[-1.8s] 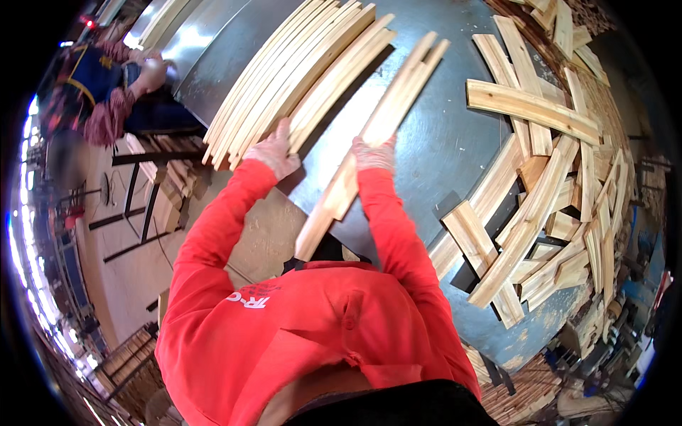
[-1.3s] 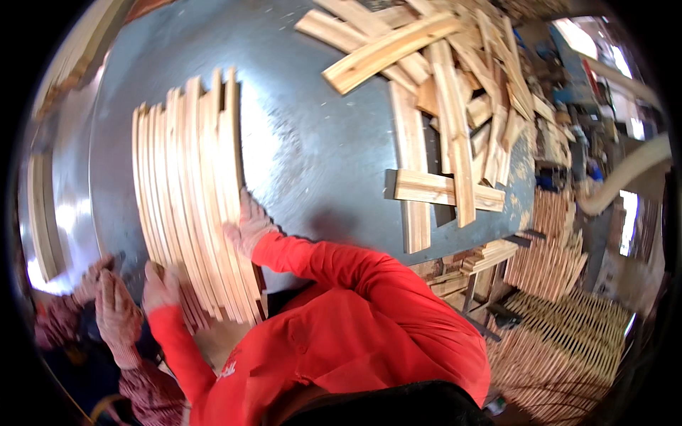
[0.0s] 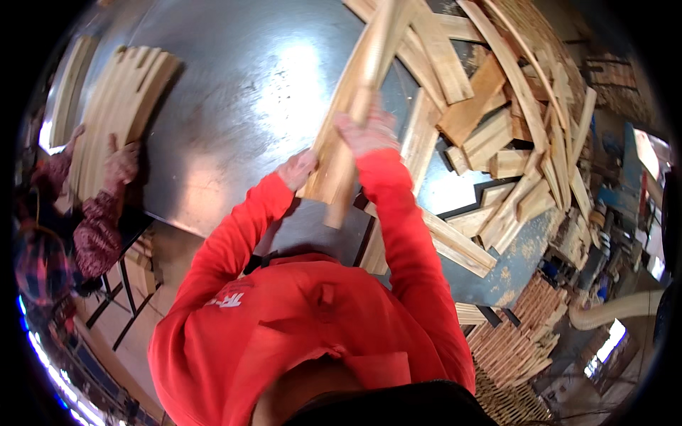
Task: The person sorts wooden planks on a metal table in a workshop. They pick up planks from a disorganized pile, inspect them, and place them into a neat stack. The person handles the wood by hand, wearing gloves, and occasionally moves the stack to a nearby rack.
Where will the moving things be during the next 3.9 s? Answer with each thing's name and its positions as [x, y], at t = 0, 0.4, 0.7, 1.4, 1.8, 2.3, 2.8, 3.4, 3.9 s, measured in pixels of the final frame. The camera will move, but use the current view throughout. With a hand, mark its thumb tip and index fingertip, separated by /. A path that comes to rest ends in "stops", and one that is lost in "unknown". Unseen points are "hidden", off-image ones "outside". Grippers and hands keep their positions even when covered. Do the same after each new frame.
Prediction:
knotted wooden plank: [362, 106] [281, 102] [232, 121] [205, 145] [169, 112] [158, 111] [139, 165] [139, 165] hidden
streaked wooden plank: [339, 122] [268, 75] [268, 75] [268, 75] [209, 100] [170, 120] hidden hidden hidden
pale wooden plank: [439, 53] [416, 22] [396, 22] hidden hidden hidden hidden hidden hidden
streaked wooden plank: [410, 53] [410, 53] [410, 53] [345, 66] [278, 71] [177, 130] [162, 157] [162, 157] hidden
knotted wooden plank: [442, 236] [442, 236] [442, 236] [442, 236] [433, 232] [421, 227] [348, 180] [221, 162] [236, 136]
long pale plank: [416, 154] [416, 154] [416, 154] [416, 154] [416, 154] [416, 154] [416, 154] [334, 158] [253, 142]
left hand: [323, 160]/[322, 151] [279, 181]/[284, 164] [247, 171]/[254, 166] [228, 184]/[237, 168] [198, 177]/[167, 167] [160, 194]/[134, 174] [329, 216]/[345, 198] [235, 148]/[264, 141] [237, 185]/[243, 157]
right hand: [335, 130]/[367, 100] [420, 87]/[456, 56] [410, 98]/[432, 64] [377, 105]/[402, 62] [261, 61]/[272, 75] [395, 232]/[423, 186] [387, 137]/[369, 124] [319, 200]/[354, 166] [246, 148]/[266, 125]

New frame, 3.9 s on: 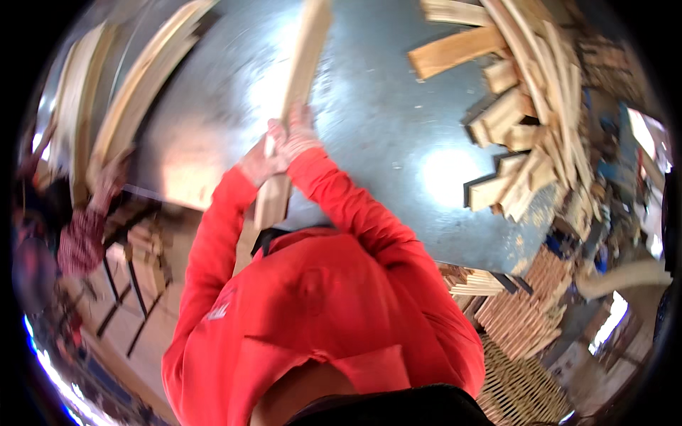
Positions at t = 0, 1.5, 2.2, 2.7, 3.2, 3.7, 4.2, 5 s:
bunch of pale planks: hidden [490, 70] [370, 128] [350, 136] [326, 133] [314, 134] [338, 114] [227, 102]
pale plank with a dark knot: hidden hidden [395, 87] [416, 124] [416, 124] [391, 114] [358, 104] hidden
pair of wooden planks: hidden [195, 135] [195, 135] [195, 135] [195, 135] [195, 135] [195, 135] [189, 102]
left hand: [282, 156]/[282, 129] [494, 54]/[496, 63] [364, 115]/[345, 122] [325, 101]/[315, 105] [333, 121]/[316, 118] [311, 109]/[284, 103] [300, 149]/[290, 131] [197, 172]/[175, 145]
right hand: [287, 119]/[306, 97] [531, 71]/[540, 88] [423, 152]/[435, 149] [372, 185]/[383, 169] [363, 163]/[388, 130] [368, 154]/[416, 128] [320, 172]/[368, 132] [212, 180]/[238, 129]

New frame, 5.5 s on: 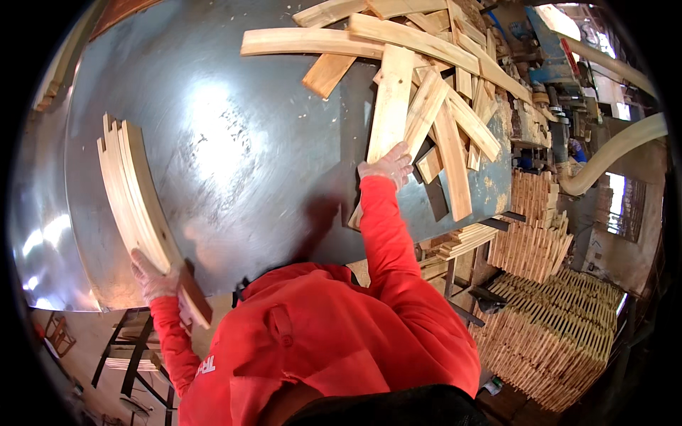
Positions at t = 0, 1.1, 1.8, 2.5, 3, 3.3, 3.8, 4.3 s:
bunch of pale planks: [144, 202] [130, 252] stops
small stack of broad planks: [388, 117] [166, 226] stops
knotted wooden plank: hidden [220, 172] [230, 157] [222, 161] [222, 161] [222, 161] [182, 155] [220, 163]
broad pale plank: hidden [264, 55] [278, 126] [101, 97] hidden hidden hidden hidden
tan wooden plank: hidden hidden [297, 125] [305, 106] [288, 112] [254, 122] [201, 136] [244, 156]
light brown plank: hidden hidden hidden [225, 33] [225, 33] [225, 33] [238, 94] [263, 153]
left hand: [170, 268]/[132, 250] [235, 201]/[224, 193] [239, 185]/[211, 183] [105, 139]/[105, 136] [85, 70]/[73, 78] [262, 144]/[263, 135] [222, 150]/[181, 160] [247, 181]/[242, 163]
right hand: [367, 164]/[408, 147] [331, 75]/[314, 40] [272, 126]/[270, 127] [306, 124]/[298, 126] [294, 159]/[293, 154] [263, 148]/[269, 119] [272, 134]/[290, 89] [255, 211]/[274, 178]

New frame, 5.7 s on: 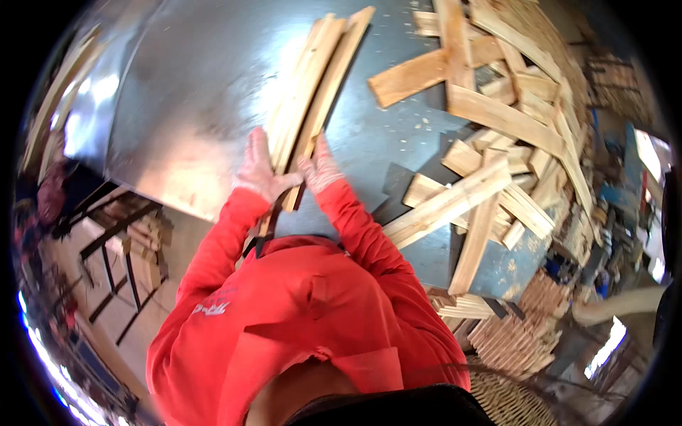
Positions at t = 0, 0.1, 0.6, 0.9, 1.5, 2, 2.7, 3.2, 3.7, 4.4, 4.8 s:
knotted wooden plank: [290, 112] [283, 97] [260, 103] [247, 102] [217, 111] hidden hidden hidden hidden hidden hidden
tan wooden plank: [307, 112] [297, 97] [277, 99] [263, 99] [231, 109] hidden hidden hidden hidden hidden hidden
broad tan plank: [330, 101] [317, 91] [299, 91] [285, 93] [244, 106] hidden hidden hidden hidden hidden hidden
light brown plank: [506, 119] [506, 119] [427, 62] [359, 77] [259, 104] [283, 134] [283, 134] [283, 134] [283, 134] [285, 112] hidden
reddish wooden plank: [456, 43] [456, 43] [456, 43] [456, 43] [446, 46] [448, 90] [401, 118] [389, 163] [380, 164] [384, 148] [376, 143]
stack of wooden planks: hidden hidden hidden hidden hidden [242, 137] [232, 147] [232, 147] [232, 147] [229, 143] [201, 121]
pale wooden plank: hidden hidden hidden hidden hidden [207, 134] [211, 80] [284, 95] [363, 135] [370, 142] [367, 150]
left hand: [300, 174]/[255, 127] [297, 178]/[258, 129] [266, 179]/[235, 138] [257, 176]/[223, 135] [231, 181]/[196, 149] [190, 158]/[192, 163] [160, 155]/[146, 137] [273, 136]/[255, 125] [347, 178]/[331, 142] [279, 179]/[251, 141] [212, 157]/[174, 134]
right hand: [300, 160]/[318, 132] [307, 186]/[306, 154] [449, 87]/[465, 46] [329, 50]/[362, 45] [437, 94]/[452, 92] [471, 165]/[463, 157] [498, 157]/[492, 162] [398, 148]/[412, 150] [384, 133]/[387, 137] [360, 170]/[376, 153] [356, 173]/[374, 159]

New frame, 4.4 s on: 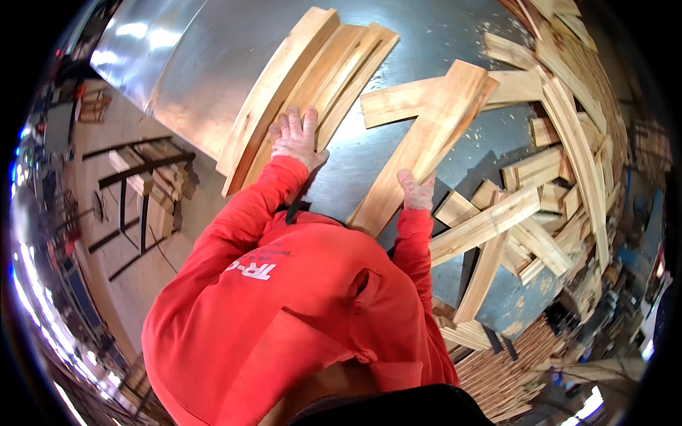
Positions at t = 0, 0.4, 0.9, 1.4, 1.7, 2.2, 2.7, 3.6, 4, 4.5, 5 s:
stack of wooden planks: [293, 101] [268, 76] [292, 67] [230, 60] [203, 95] stops
pale wooden plank: [421, 144] [416, 151] [355, 91] [391, 111] [439, 184] [408, 173] [417, 185] [446, 354] [448, 333] [453, 328] hidden
pinkish wooden plank: [482, 275] [482, 275] [482, 275] [482, 275] [482, 275] [482, 275] [482, 275] [478, 291] [443, 209] [428, 200] [435, 258]
left hand: [326, 154]/[309, 110] [265, 115]/[233, 83] [264, 122]/[235, 85] [206, 126]/[187, 97] [280, 118]/[282, 85] [417, 195]/[403, 149] [424, 213]/[411, 158] [479, 299]/[499, 280] [483, 204]/[490, 165] [479, 188]/[457, 151] [467, 236]/[463, 196]
right hand: [405, 167]/[424, 156] [400, 169]/[421, 161] [326, 122]/[348, 124] [354, 129]/[376, 137] [400, 196]/[420, 196] [385, 206]/[404, 190] [393, 230]/[415, 202] [434, 345]/[438, 348] [435, 331]/[447, 325] [456, 331]/[454, 333] [477, 346]/[483, 341]

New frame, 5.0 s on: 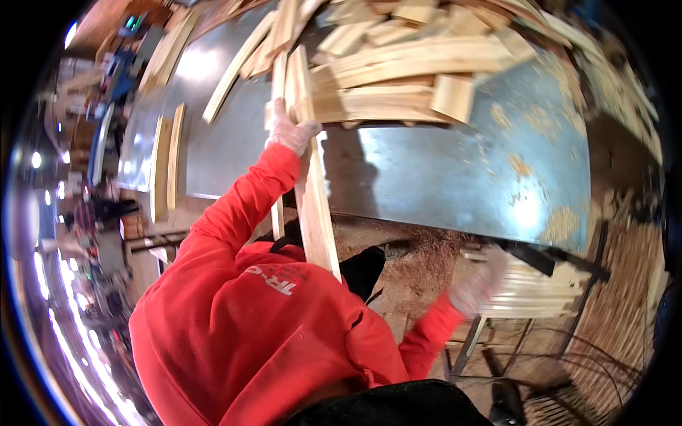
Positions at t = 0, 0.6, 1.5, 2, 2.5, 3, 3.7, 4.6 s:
long pale plank: [278, 138] [249, 142] [224, 142] [233, 146] [221, 143] [219, 143] [196, 161] [193, 122]
pinkish wooden plank: [311, 170] [187, 112] [253, 79] [249, 71] [230, 115] [230, 116] hidden hidden
light tan plank: [237, 64] [237, 64] [237, 64] [237, 64] [237, 64] [237, 64] [243, 98] [202, 109]
pale wooden plank: hidden [246, 45] [246, 45] [246, 45] [261, 53] [241, 58] [185, 130] [183, 111]
long yellowish plank: hidden hidden hidden hidden hidden [273, 10] [273, 10] [247, 55]
left hand: [312, 125]/[278, 102] [197, 83]/[186, 69] [218, 125]/[227, 126] [228, 153]/[231, 138] [220, 139]/[225, 136] [218, 136]/[223, 134] [195, 121]/[196, 124] [203, 140]/[188, 128]
right hand: [489, 266]/[502, 255] [247, 213]/[262, 172] [239, 201]/[269, 168] [240, 114]/[255, 84] [267, 55]/[271, 27] [259, 49]/[262, 75] [240, 131]/[249, 100] [253, 76]/[262, 50]

